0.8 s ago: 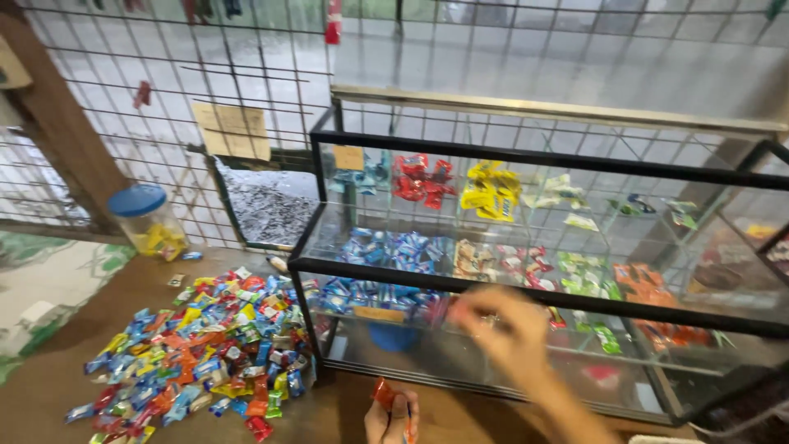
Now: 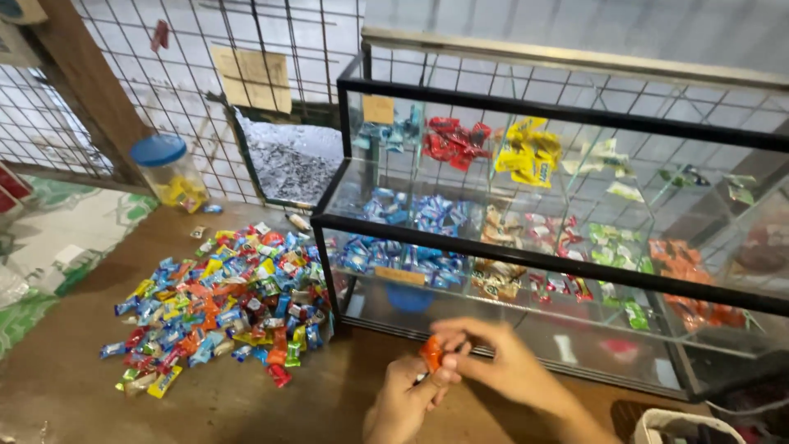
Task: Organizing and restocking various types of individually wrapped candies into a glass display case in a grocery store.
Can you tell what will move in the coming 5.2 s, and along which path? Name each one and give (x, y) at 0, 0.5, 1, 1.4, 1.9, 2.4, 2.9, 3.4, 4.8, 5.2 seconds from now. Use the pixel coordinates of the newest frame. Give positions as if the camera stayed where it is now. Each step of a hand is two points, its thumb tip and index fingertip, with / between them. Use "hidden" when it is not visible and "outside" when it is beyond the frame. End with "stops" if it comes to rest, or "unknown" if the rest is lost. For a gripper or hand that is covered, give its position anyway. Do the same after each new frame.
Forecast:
orange wrapped candy: (432, 354) (552, 330) (572, 324) (535, 320) (653, 317) hidden hidden hidden hidden hidden
orange wrapped candy: hidden (428, 394) (435, 388) (431, 384) (436, 386) (496, 377) (688, 351) hidden hidden hidden
orange wrapped candy: hidden hidden hidden hidden hidden hidden (473, 415) outside hidden (464, 363)
blue wrapped candy: hidden (415, 403) (417, 401) (408, 396) (410, 407) (462, 418) (484, 403) (515, 414) (409, 391) (427, 400)
left hand: (445, 367)/(451, 379) (421, 362)/(437, 367) (424, 381)/(433, 357) (422, 381)/(423, 350) (429, 374)/(435, 355) (490, 377)/(493, 379) (481, 385)/(493, 400) (513, 417)/(526, 393) (404, 344)/(426, 337) (435, 358)/(456, 347)
right hand: (449, 356)/(437, 328) (560, 334)/(567, 329) (577, 335)/(588, 336) (539, 334)/(548, 344) (649, 331)/(660, 340) (668, 354)/(668, 348) (684, 366)/(683, 366) (740, 367)/(734, 359) (430, 361)/(425, 348) (478, 370)/(469, 353)

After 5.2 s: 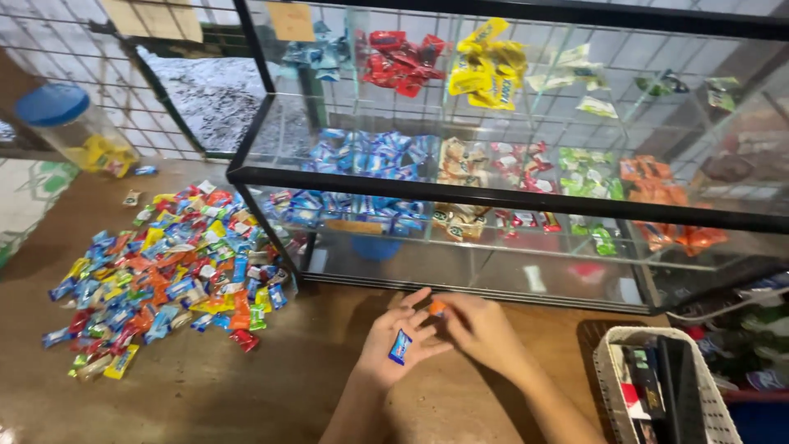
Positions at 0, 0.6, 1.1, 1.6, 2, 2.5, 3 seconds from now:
orange wrapped candy: (435, 307) (469, 306) (489, 292) (696, 238) hidden hidden hidden
blue wrapped candy: (401, 347) (421, 381) (424, 369) (427, 356) (457, 327) (450, 294) hidden
left hand: (406, 305)/(427, 292) (415, 316)/(422, 313) (433, 379)/(434, 360) (433, 361)/(428, 339) (450, 331)/(445, 314) (429, 333)/(425, 322) (333, 343)/(328, 331)
right hand: (449, 313)/(440, 297) (474, 314)/(468, 293) (494, 305)/(494, 285) (709, 234)/(731, 231) (501, 325)/(496, 321) (464, 307)/(471, 303) (356, 293)/(351, 283)

